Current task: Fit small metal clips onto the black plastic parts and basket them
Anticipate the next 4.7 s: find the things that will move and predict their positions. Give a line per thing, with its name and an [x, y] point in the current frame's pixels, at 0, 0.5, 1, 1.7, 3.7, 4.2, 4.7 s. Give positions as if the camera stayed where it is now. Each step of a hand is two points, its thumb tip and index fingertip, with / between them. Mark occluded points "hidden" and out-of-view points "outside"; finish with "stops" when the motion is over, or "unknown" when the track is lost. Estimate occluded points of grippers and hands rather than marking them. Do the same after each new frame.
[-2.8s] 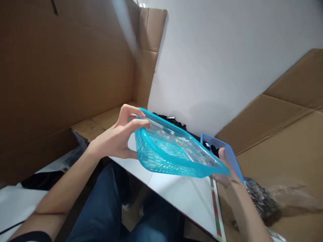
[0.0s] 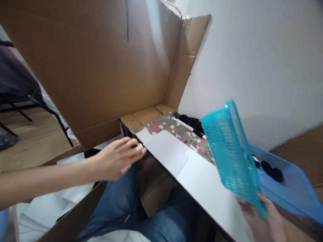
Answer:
turquoise plastic basket: hidden [196, 143] [178, 144] [174, 146] stops
left hand: [130, 164]/[144, 153] [155, 195]/[170, 206] [147, 203]/[172, 215] [121, 126]/[151, 127] unknown

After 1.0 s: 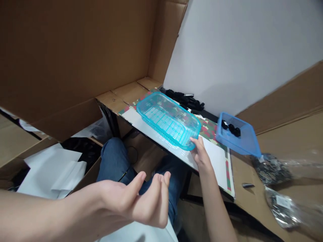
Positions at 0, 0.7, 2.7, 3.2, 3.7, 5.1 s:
left hand: [154, 185]/[183, 192] [103, 108]/[143, 105] unknown
right hand: [191, 138]/[190, 136] [189, 137]/[187, 138] [139, 143]/[129, 144] [127, 150]/[123, 146] [135, 139]/[133, 135] [143, 140]/[142, 138]

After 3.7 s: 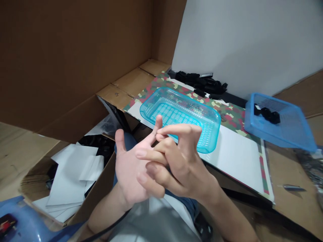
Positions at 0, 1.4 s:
left hand: [128, 132]/[153, 121] [135, 131]/[157, 123]
right hand: [146, 164]/[143, 152] [156, 150]/[154, 146]

